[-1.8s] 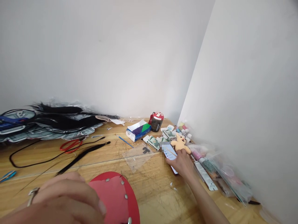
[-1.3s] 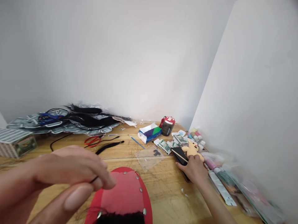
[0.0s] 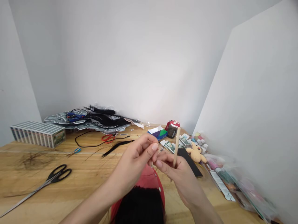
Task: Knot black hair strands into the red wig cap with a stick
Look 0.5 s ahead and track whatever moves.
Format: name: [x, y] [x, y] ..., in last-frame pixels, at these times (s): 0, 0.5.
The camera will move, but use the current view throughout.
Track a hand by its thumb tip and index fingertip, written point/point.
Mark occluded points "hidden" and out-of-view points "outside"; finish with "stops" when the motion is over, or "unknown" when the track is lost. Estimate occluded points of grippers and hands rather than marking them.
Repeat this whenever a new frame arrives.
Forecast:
thin wooden hook stick: [176, 147] [184, 150]
left hand: [161, 143]/[158, 152] [165, 152]/[162, 154]

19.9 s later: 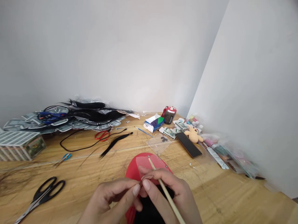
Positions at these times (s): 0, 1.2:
thin wooden hook stick: [167, 194] [178, 187]
small bunch of black hair strands: [141, 183] [155, 179]
left hand: [142, 186]/[145, 203] [155, 180]/[158, 187]
right hand: [145, 178]/[141, 181] [160, 176]/[156, 184]

